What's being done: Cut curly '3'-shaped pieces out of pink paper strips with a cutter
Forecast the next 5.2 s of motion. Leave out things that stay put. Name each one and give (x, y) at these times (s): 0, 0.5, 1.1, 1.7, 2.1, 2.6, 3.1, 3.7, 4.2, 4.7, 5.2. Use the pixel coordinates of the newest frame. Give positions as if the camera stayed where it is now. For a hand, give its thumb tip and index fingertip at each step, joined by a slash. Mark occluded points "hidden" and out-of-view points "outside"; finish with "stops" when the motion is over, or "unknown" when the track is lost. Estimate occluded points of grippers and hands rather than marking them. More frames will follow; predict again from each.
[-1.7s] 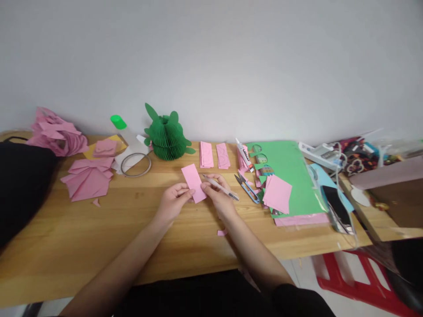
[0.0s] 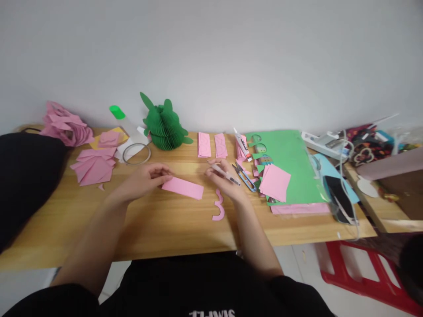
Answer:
pink rectangular paper strip: (183, 188) (185, 179) (197, 188) (198, 189) (197, 190) stops
clear pen: (225, 174) (207, 188) (236, 200) (231, 255) (243, 257) (201, 218) (198, 219) stops
pink 3-shaped paper template: (219, 205) (219, 205) (219, 205) (222, 221) (223, 224) (190, 193) stops
left hand: (175, 180)/(171, 177) (174, 172)/(179, 173) (191, 196)/(193, 185) (193, 195)/(195, 183) (193, 195)/(194, 185) (189, 192)/(192, 188) stops
right hand: (207, 174)/(210, 166) (193, 186)/(193, 177) (221, 188)/(219, 188) (227, 253)/(219, 244) (240, 234)/(238, 232) (201, 205)/(193, 207) (199, 211)/(191, 207) (200, 210)/(190, 204) stops

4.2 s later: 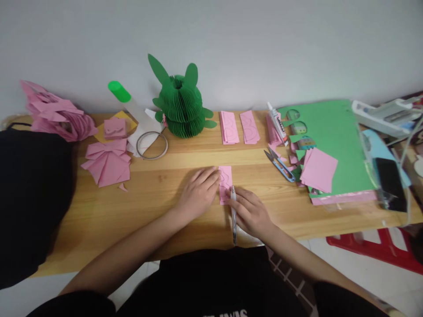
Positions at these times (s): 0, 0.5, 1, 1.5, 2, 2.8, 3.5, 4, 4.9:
clear pen: (234, 215) (234, 216) (233, 216) (233, 216) (233, 217) (233, 219) (233, 218) (234, 218) (242, 212)
left hand: (216, 186)/(221, 180) (215, 187)/(223, 180) (216, 186)/(222, 180) (216, 186)/(222, 181) (219, 186)/(221, 180) (219, 186)/(221, 180) (219, 186)/(221, 180) (220, 188)/(221, 179) (222, 197)/(223, 186)
right hand: (234, 208)/(221, 200) (234, 208)/(221, 199) (234, 208)/(222, 200) (233, 209)/(221, 200) (233, 210)/(222, 202) (233, 211)/(223, 205) (232, 211)/(221, 204) (233, 209)/(220, 200) (234, 196)/(228, 192)

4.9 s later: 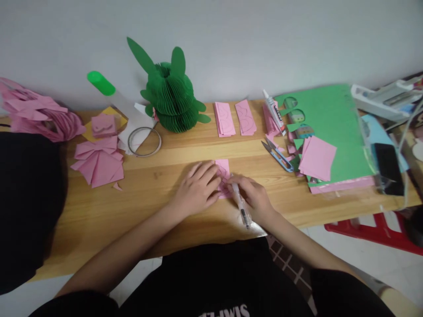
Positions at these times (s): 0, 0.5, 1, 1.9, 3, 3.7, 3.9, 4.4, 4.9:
clear pen: (241, 205) (259, 176) (248, 178) (242, 171) (243, 166) (250, 172) (252, 174) (256, 179) (254, 183)
right hand: (232, 189)/(225, 186) (236, 172)/(230, 169) (230, 173)/(223, 169) (224, 168)/(216, 164) (223, 165)/(216, 163) (228, 170)/(222, 169) (229, 171)/(224, 170) (233, 176)/(228, 175) (231, 180)/(226, 180)

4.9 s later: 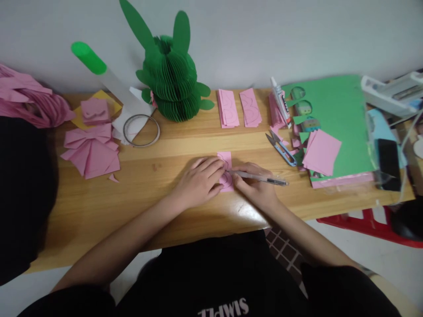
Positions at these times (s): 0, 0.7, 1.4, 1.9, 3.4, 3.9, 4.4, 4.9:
clear pen: (258, 177) (260, 171) (261, 175) (254, 170) (263, 178) (263, 181) (274, 179) (258, 177)
right hand: (234, 174)/(228, 173) (235, 168)/(232, 167) (234, 173)/(230, 172) (231, 172)/(227, 172) (236, 180)/(234, 181) (237, 182)/(235, 185) (243, 178)/(241, 180) (232, 175)/(229, 174)

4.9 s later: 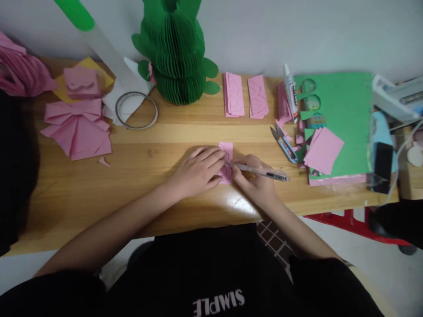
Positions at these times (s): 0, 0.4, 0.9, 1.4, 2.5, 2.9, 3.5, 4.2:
clear pen: (259, 171) (258, 171) (263, 177) (264, 181) (265, 175) (258, 168) (265, 180) (266, 178)
left hand: (221, 175)/(225, 161) (221, 175)/(223, 173) stops
right hand: (233, 167)/(229, 166) (233, 167)/(229, 165) (236, 170)/(233, 172) (237, 176)/(235, 178) (237, 171)/(235, 172) (233, 166)/(228, 166) (237, 178)/(234, 179) (238, 176)/(235, 178)

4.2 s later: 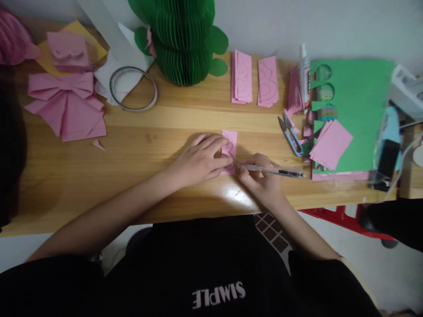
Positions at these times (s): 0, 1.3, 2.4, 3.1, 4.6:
clear pen: (270, 170) (271, 172) (259, 180) (257, 182) (248, 187)
left hand: (222, 165)/(226, 163) (223, 165)/(227, 164) (223, 163)/(227, 162) (222, 162)/(228, 162) (219, 164)/(231, 140)
right hand: (241, 167)/(238, 169) (239, 170)/(237, 171) (231, 175)/(227, 174) (229, 177)/(223, 173) (236, 172)/(230, 161)

